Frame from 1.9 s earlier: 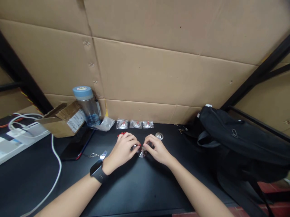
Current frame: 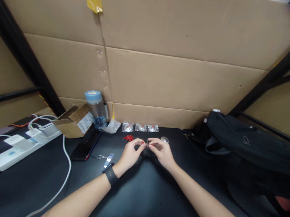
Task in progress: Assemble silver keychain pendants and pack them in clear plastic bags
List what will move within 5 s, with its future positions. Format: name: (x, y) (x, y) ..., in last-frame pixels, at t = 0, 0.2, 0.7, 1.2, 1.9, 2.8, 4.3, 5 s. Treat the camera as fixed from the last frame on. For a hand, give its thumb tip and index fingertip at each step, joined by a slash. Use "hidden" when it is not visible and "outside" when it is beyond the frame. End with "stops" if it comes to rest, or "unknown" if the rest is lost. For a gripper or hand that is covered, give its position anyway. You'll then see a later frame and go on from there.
silver disc with red peg: (148, 145) (147, 146) (147, 146) (152, 145) (159, 139) (166, 152) (155, 149) (149, 144)
silver disc with red peg: (146, 145) (146, 146) (146, 146) (151, 145) (158, 139) (165, 152) (154, 150) (148, 144)
clear plastic bag: hidden hidden hidden (113, 127) (129, 125) (151, 144) (148, 144) (151, 150)
left hand: (146, 145)/(146, 146) (146, 145)/(146, 146) (146, 145)/(146, 146) (111, 130)/(113, 125) (130, 135)/(132, 135) (151, 162)/(157, 156) (149, 167)/(156, 159) (143, 156)/(148, 150)
right hand: (150, 147)/(149, 146) (150, 147)/(149, 144) (149, 149)/(147, 140) (151, 151)/(150, 140) (157, 145)/(157, 134) (161, 157)/(160, 152) (154, 151)/(157, 151) (157, 146)/(154, 145)

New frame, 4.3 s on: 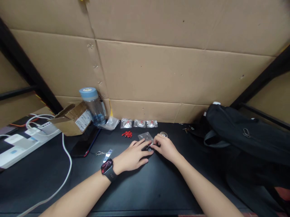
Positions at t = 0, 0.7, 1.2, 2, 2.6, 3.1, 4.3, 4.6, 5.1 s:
silver disc with red peg: (153, 144) (146, 139) (148, 141) (148, 145) (150, 138) (163, 125) stops
silver disc with red peg: (152, 145) (146, 139) (147, 141) (147, 146) (150, 139) (163, 126) hidden hidden hidden
clear plastic bag: (146, 139) (149, 145) (147, 141) (148, 145) (149, 139) (163, 125) stops
silver pendant disc: hidden hidden hidden hidden hidden (164, 135) (163, 135) (162, 135) (150, 136)
small red peg: hidden hidden hidden hidden hidden hidden hidden (127, 129) (139, 136)
left hand: (147, 161)/(155, 153) (141, 151)/(146, 145) (144, 145)/(143, 146) (144, 149)/(148, 143) (144, 144)/(146, 139) (145, 153)/(148, 154) (129, 134)/(129, 135) (128, 130)/(129, 129) (139, 137)/(139, 135)
right hand: (152, 146)/(155, 146) (155, 141)/(152, 140) (152, 144)/(151, 145) (151, 151)/(148, 144) (155, 139)/(153, 135) (166, 126)/(167, 124) (163, 137)/(161, 134) (164, 136)/(162, 132) (151, 142)/(151, 133)

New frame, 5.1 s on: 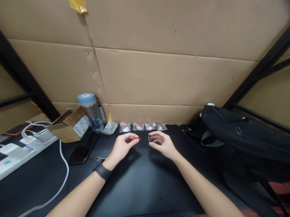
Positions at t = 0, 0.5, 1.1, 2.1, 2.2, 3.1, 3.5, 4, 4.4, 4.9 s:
silver pendant disc: (149, 139) (145, 143) (143, 144) (145, 146) (145, 146) (145, 156) (148, 155) stops
small red peg: (138, 139) (142, 142) (141, 144) (146, 146) (146, 146) (147, 153) (149, 153) stops
left hand: (139, 140)/(138, 138) (144, 144)/(144, 144) (142, 144)/(143, 145) (144, 143)/(145, 150) (143, 141)/(146, 145) (146, 159)/(149, 151) (130, 142)/(134, 140) (130, 140)/(132, 139) (133, 140)/(134, 141) (131, 140)/(133, 139)
right hand: (150, 144)/(150, 135) (146, 150)/(146, 140) (143, 152)/(145, 141) (150, 146)/(147, 146) (150, 146)/(148, 146) (150, 151)/(149, 152) (161, 141)/(158, 134) stops

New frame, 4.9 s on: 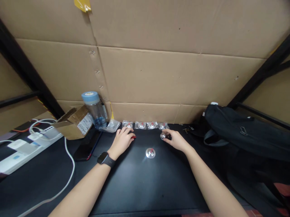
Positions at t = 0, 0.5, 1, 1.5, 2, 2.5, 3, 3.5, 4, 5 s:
silver pendant disc: (164, 136) (163, 134) (148, 138) (146, 141) (146, 141) (147, 143) (152, 141) (155, 143) stops
small red peg: hidden (134, 138) (145, 140) (144, 141) (145, 143) (149, 142) (154, 140) (157, 143) stops
left hand: (133, 138)/(135, 137) (134, 138)/(135, 139) (145, 141)/(146, 140) (146, 142)/(148, 141) (144, 142)/(145, 144) (144, 143)/(146, 144) (138, 139)/(142, 137) (121, 135)/(128, 129) (111, 132)/(113, 128) (110, 128)/(113, 123)
right hand: (165, 139)/(162, 132) (163, 139)/(160, 130) (149, 146)/(149, 132) (146, 149)/(147, 137) (145, 150)/(147, 141) (150, 144)/(149, 146) (156, 139)/(156, 141) (158, 141)/(159, 143) stops

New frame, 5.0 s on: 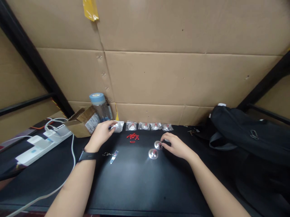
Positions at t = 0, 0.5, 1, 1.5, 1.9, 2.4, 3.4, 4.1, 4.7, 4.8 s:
silver pendant disc: (153, 154) (153, 154) (153, 154) (153, 154) (152, 155) (152, 155) (150, 141) (149, 138) (152, 142) (152, 142)
silver pendant disc: (158, 145) (158, 145) (158, 146) (162, 147) (161, 146) (164, 146) (161, 136) (156, 137) (153, 142) (153, 142)
small red peg: (155, 152) (155, 152) (155, 152) hidden hidden hidden (148, 140) (147, 138) (150, 142) (150, 142)
small red peg: (160, 145) (161, 145) hidden hidden hidden hidden (162, 136) (159, 137) (160, 139) (161, 139)
clear plastic bag: (117, 126) (117, 124) (150, 128) (152, 132) stops
left hand: (115, 128)/(117, 123) (114, 124)/(117, 123) (150, 136)/(153, 136) (160, 156)/(163, 154) (154, 155)/(156, 157) (150, 152)/(154, 156) (147, 139)/(149, 142) (146, 137)/(148, 138) (150, 141)/(151, 143) (150, 141)/(151, 143)
right hand: (163, 143)/(161, 143) (163, 143)/(161, 143) (160, 146)/(156, 146) (166, 145)/(162, 147) (166, 145)/(164, 147) (168, 143)/(167, 145) (164, 135)/(163, 138) (160, 137)/(159, 139) (155, 142)/(153, 138) (154, 143)/(152, 137)

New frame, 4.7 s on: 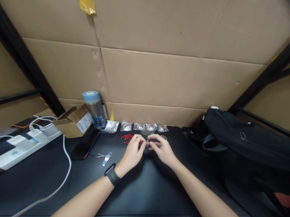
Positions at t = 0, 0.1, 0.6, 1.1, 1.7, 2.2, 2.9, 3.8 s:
silver pendant disc: (147, 143) (147, 143) (153, 141) (164, 140) (158, 147) (153, 149) (152, 144) (150, 145)
silver pendant disc: (149, 143) (148, 143) (154, 141) (165, 140) (159, 146) (154, 148) (153, 143) (151, 144)
small red peg: (156, 140) (156, 140) (157, 141) (166, 140) (159, 146) (154, 145) hidden hidden
clear plastic bag: (147, 133) (147, 133) (147, 135) (148, 138) (148, 141) (147, 140) (145, 139) (144, 138)
left hand: (145, 142)/(146, 144) (145, 142)/(146, 144) (144, 140)/(145, 130) (149, 154)/(154, 148) (150, 160)/(156, 154) (149, 160)/(156, 154) (146, 160)/(154, 152) (147, 160)/(153, 151)
right hand: (150, 143)/(148, 139) (149, 144)/(147, 138) (154, 145)/(153, 136) (162, 145)/(161, 137) (156, 152)/(158, 147) (156, 152)/(154, 149) (153, 148)/(150, 141) (151, 145)/(150, 143)

